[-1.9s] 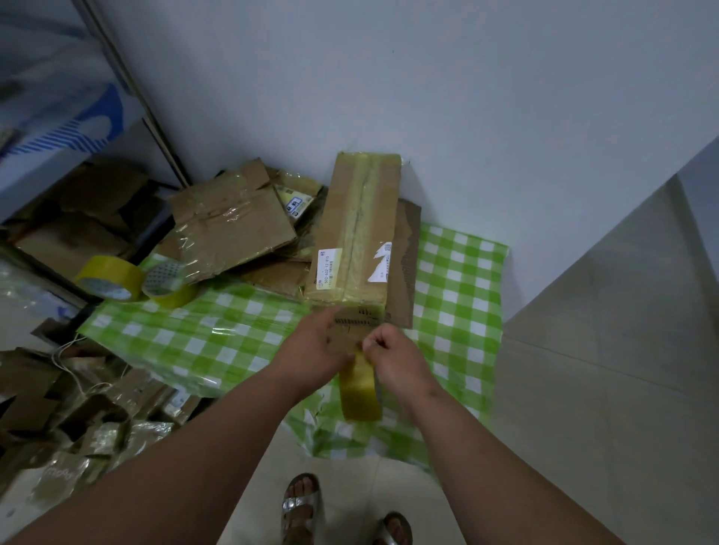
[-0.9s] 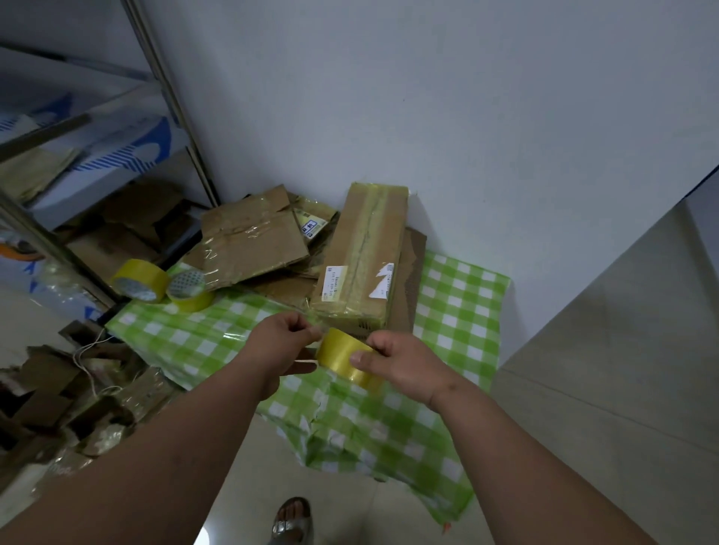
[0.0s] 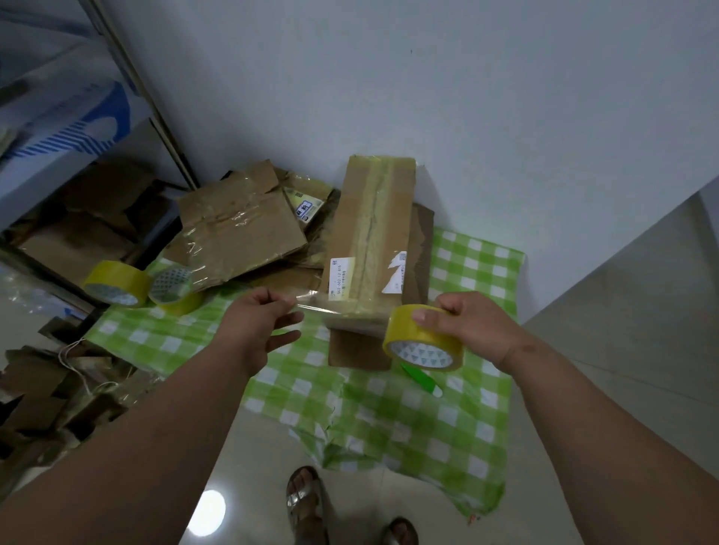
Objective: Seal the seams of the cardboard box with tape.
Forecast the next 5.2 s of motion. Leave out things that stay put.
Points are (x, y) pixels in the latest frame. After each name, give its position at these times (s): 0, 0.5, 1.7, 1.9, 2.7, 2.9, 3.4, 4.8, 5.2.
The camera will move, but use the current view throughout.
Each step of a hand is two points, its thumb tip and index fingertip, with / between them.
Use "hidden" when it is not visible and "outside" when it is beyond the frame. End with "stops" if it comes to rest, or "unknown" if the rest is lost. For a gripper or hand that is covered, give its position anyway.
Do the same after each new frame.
long cardboard box: (372, 242) (372, 242) (372, 242) (372, 242) (375, 240) (374, 239) (376, 240) (381, 240) (422, 255)
yellow tape roll: (422, 336) (452, 329) (434, 329) (421, 325) (415, 320) (414, 320) hidden (410, 327) (382, 332)
left hand: (292, 300)/(286, 302) (295, 295)/(288, 297) (311, 299)/(302, 304) (319, 299)/(311, 309) (342, 303)/(332, 295) (346, 312)/(334, 289) (338, 316)/(324, 288) (342, 290)/(332, 296) (332, 257)/(325, 247)
right hand: (408, 315)/(442, 329) (431, 299)/(449, 319) (427, 302)/(432, 305) (422, 304)/(420, 306) (382, 316)/(405, 318) (380, 322)/(406, 317) (380, 324)/(407, 319) (400, 317)/(404, 310) (372, 324)/(376, 315)

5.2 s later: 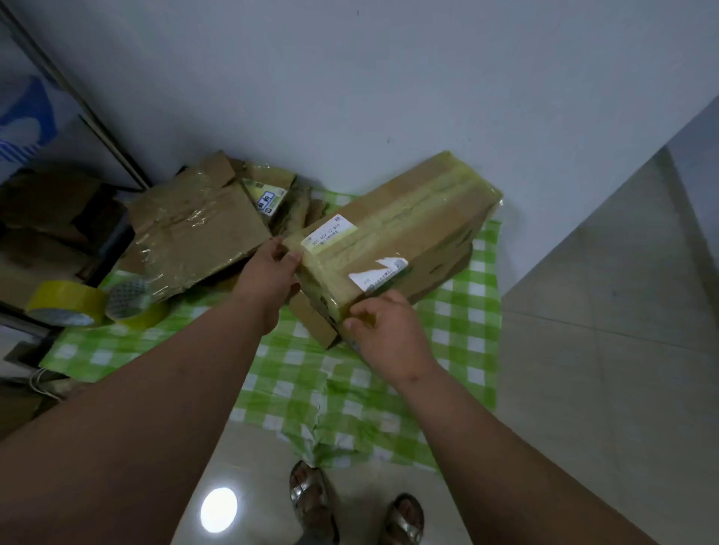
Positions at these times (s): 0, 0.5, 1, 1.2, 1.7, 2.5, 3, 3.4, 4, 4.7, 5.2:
yellow tape roll: (357, 326) (358, 338) (345, 335) (342, 336) (349, 355) (354, 351) (355, 352) (355, 354) (355, 355) (357, 355) (363, 355)
green utility knife: (408, 365) (408, 365) (408, 365) (408, 365) (408, 365) (394, 356) (404, 328) (362, 313) (352, 311) (384, 310) hidden
left hand: (297, 250)/(290, 240) (361, 289)/(319, 248) (333, 304)/(328, 261) (330, 296)/(328, 255) (328, 298)/(320, 253) (336, 319)/(336, 317) (334, 319)/(338, 320) (337, 317)/(341, 323) (340, 317)/(341, 324) (346, 322)/(342, 327) (346, 329)/(345, 329)
right hand: (346, 318)/(350, 307) (350, 325)/(371, 301) (351, 338)/(350, 342) (342, 339)/(351, 351) (351, 343)/(360, 361) (396, 356)/(398, 347) (401, 330)/(398, 324) (360, 309)/(354, 298) (344, 303)/(347, 303) (380, 306)/(381, 303) (361, 313)/(358, 318)

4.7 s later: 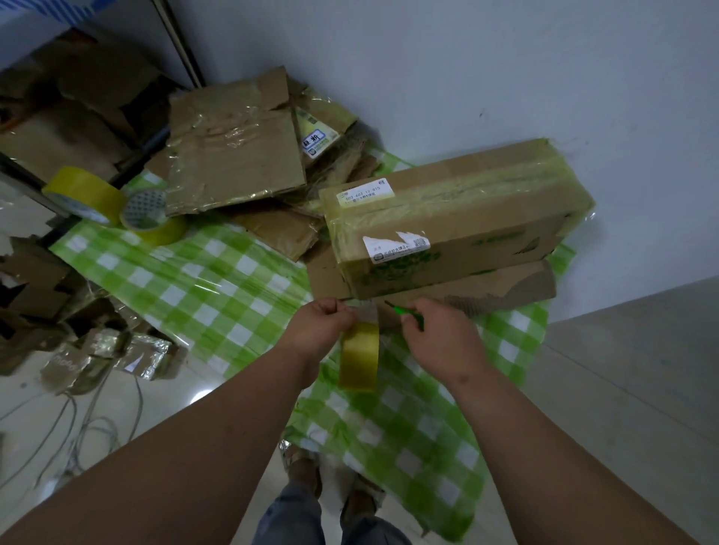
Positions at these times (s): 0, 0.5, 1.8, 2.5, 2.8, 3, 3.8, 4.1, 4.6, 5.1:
long cardboard box: (452, 220) (452, 220) (456, 219) (461, 221) (472, 221) (484, 214) (447, 258) (455, 258) (511, 260) (511, 260)
yellow tape roll: (359, 355) (367, 359) (468, 292) (558, 273) (569, 284) (575, 303) (536, 389) (579, 377) (595, 310) (640, 295)
green utility knife: (407, 314) hidden (419, 358) stops
left hand: (360, 314)/(353, 319) (357, 322)/(355, 323) (343, 263)/(351, 213) (339, 266)/(351, 216) (370, 231)/(350, 208) (372, 201)/(350, 175) (476, 276)/(478, 237) (489, 276)/(516, 230) outside/(627, 224) (636, 207)/(626, 205)
right hand: (403, 310)/(406, 305) (380, 312)/(374, 316) (483, 246)/(482, 253) (581, 223)/(578, 231) (599, 233)/(601, 243) (612, 252)/(614, 262) (562, 336)/(559, 348) (612, 322)/(629, 332) (640, 251)/(647, 260) (660, 268)/(656, 240)

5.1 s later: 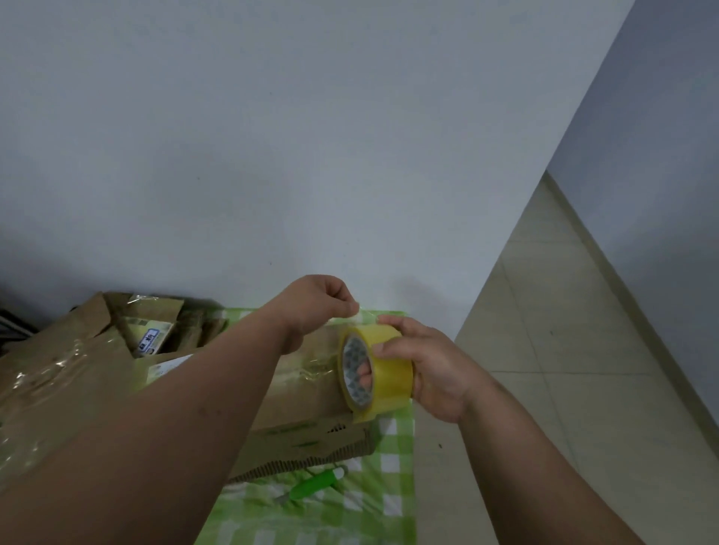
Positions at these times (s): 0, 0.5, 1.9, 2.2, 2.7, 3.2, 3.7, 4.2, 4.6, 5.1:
yellow tape roll: (375, 371) (392, 393) (383, 448) (381, 449) (383, 447) (379, 445) (380, 453) (381, 460) (381, 467) (382, 472)
left hand: (356, 308)/(351, 308) (360, 289)/(352, 292) (351, 314)/(338, 321) (351, 315)/(341, 302) (356, 321)/(359, 324) (352, 326)/(366, 323) (368, 344)/(369, 344) (362, 335)/(362, 339) (359, 334)/(359, 322) (369, 336)/(370, 314)
right hand: (369, 353)/(372, 326) (399, 391)/(399, 347) (372, 447)/(388, 424) (370, 449)/(385, 429) (382, 447)/(398, 402) (370, 411)/(377, 389) (366, 395)/(376, 360) (365, 403)/(369, 410) (368, 401)/(367, 422) (365, 409)/(357, 414)

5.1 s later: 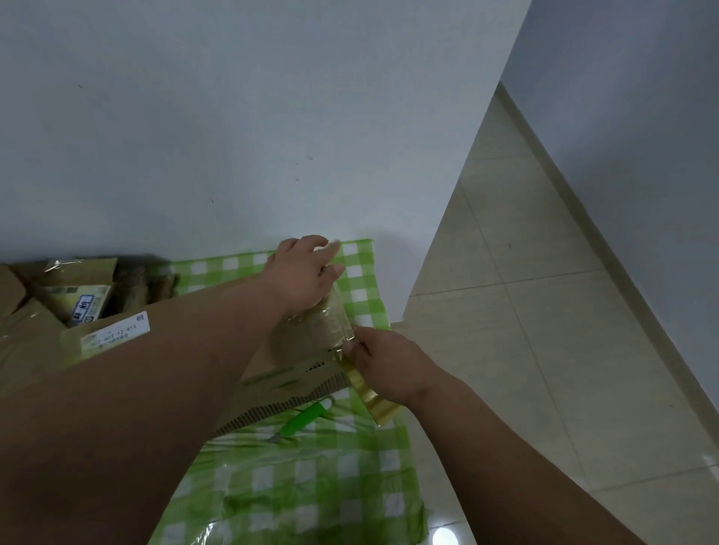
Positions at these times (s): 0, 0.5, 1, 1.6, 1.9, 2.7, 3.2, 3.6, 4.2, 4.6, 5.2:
long cardboard box: (230, 351) (208, 353) (210, 355) (212, 354) (210, 353) (220, 351) stops
yellow tape roll: (372, 392) (370, 391) (370, 390) (378, 411) (371, 412) (369, 404) (373, 420) (373, 420) (373, 420) (380, 410) (378, 403)
green utility knife: (303, 419) (303, 419) (303, 419) (303, 419) (303, 419) (305, 416) (293, 426) (325, 406) (401, 374) (402, 360) (386, 358)
left hand: (338, 264)/(336, 241) (339, 345)/(305, 274) (342, 334)/(308, 279) (338, 331)/(309, 279) (338, 334)/(308, 279) (291, 433)/(293, 406) (276, 436)/(279, 431) (321, 409)/(326, 394) (325, 394)/(317, 392) (360, 382)/(343, 362) (357, 378)/(352, 369)
right hand: (345, 337)/(337, 344) (353, 342)/(344, 345) (353, 366)/(357, 337) (364, 386)/(372, 402) (368, 397)/(353, 390) (370, 377)/(372, 396) (386, 374)/(392, 369) (352, 417)/(326, 385) (402, 381)/(401, 373) (398, 363)/(400, 358) (376, 363)/(390, 358)

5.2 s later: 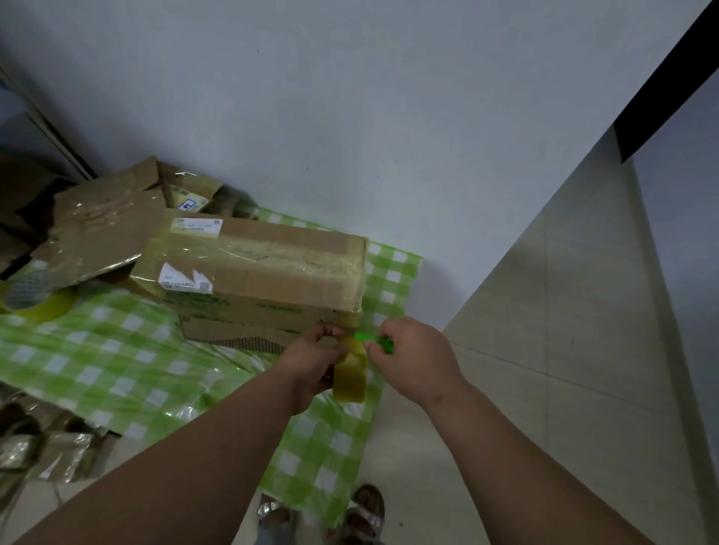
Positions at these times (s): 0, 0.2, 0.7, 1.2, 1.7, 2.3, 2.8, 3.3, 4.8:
yellow tape roll: (351, 370) (349, 375) (342, 378) (302, 399) (277, 408) (335, 395) (385, 383) (369, 359) (381, 354)
green utility knife: (376, 340) (374, 338) (386, 337) (375, 385) (324, 405) (328, 400) (331, 395) stops
left hand: (347, 350)/(347, 341) (349, 340)/(348, 340) (349, 334)/(345, 338) (310, 357)/(309, 362) (281, 364)/(283, 368) (331, 349)/(334, 339) (347, 309)/(355, 262) (347, 305)/(354, 265) (376, 299)/(355, 279)
right hand: (366, 338)/(380, 343) (364, 334)/(380, 342) (381, 331)/(396, 340) (373, 383)/(374, 390) (333, 385)/(332, 373) (352, 356)/(353, 360) (384, 331)/(378, 337) (375, 323)/(367, 322) (391, 313)/(391, 325)

